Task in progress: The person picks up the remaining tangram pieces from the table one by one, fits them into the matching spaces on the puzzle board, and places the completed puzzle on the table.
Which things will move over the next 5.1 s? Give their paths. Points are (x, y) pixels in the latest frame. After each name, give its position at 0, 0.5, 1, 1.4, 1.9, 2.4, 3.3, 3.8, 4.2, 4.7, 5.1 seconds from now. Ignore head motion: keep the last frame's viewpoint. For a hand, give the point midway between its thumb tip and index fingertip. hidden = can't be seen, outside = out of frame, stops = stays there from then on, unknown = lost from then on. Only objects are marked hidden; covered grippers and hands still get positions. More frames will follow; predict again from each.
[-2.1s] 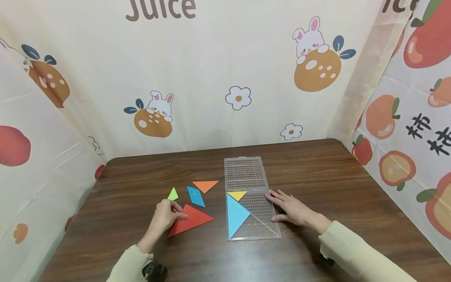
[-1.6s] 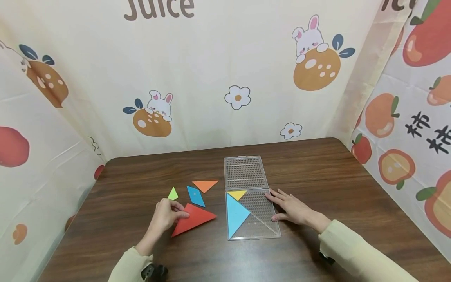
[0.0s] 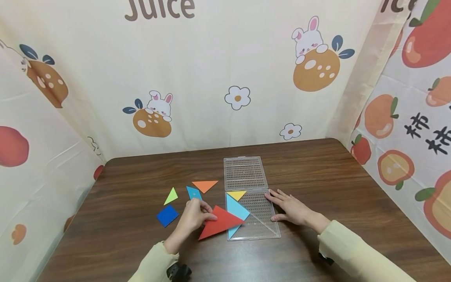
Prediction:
large red triangle tangram piece: (221, 222) (229, 224) (236, 226) (242, 228) (249, 229) (251, 229) stops
left hand: (214, 218) (223, 220) (231, 222) (237, 223) (244, 223) (246, 223) stops

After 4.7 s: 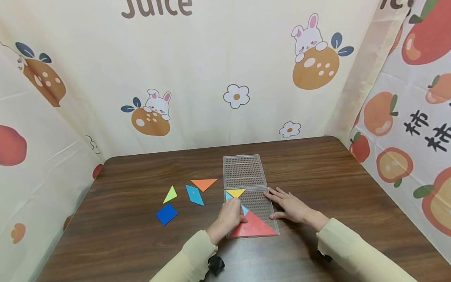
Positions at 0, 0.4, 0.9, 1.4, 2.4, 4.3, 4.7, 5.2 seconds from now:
left hand: (246, 223) (247, 223) (253, 230) (254, 235) (254, 237) (247, 232) (247, 233) (239, 226)

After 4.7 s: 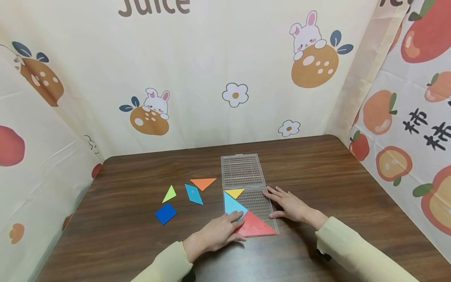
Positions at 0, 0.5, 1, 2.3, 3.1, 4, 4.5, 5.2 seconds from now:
left hand: (246, 232) (238, 226) (220, 214) (195, 199) (194, 197) (193, 198) (190, 196) (189, 200)

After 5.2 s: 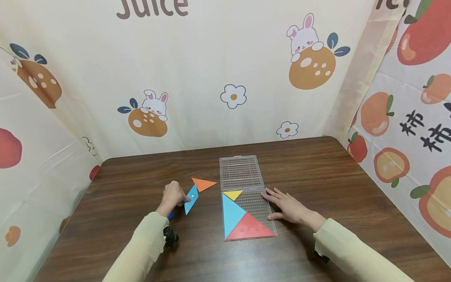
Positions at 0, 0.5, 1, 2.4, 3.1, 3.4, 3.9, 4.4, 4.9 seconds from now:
teal-blue parallelogram tangram piece: (192, 199) (191, 200) (193, 200) (218, 200) (236, 200) (241, 201) (249, 205) (256, 207) (261, 210)
left hand: (187, 202) (187, 201) (188, 199) (213, 202) (231, 202) (237, 203) (245, 207) (253, 209) (258, 212)

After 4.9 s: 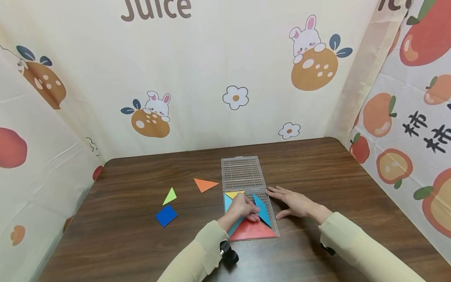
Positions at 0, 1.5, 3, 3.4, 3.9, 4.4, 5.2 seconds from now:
left hand: (260, 212) (265, 218) (268, 224) (270, 229) (270, 227) (267, 226) (234, 219)

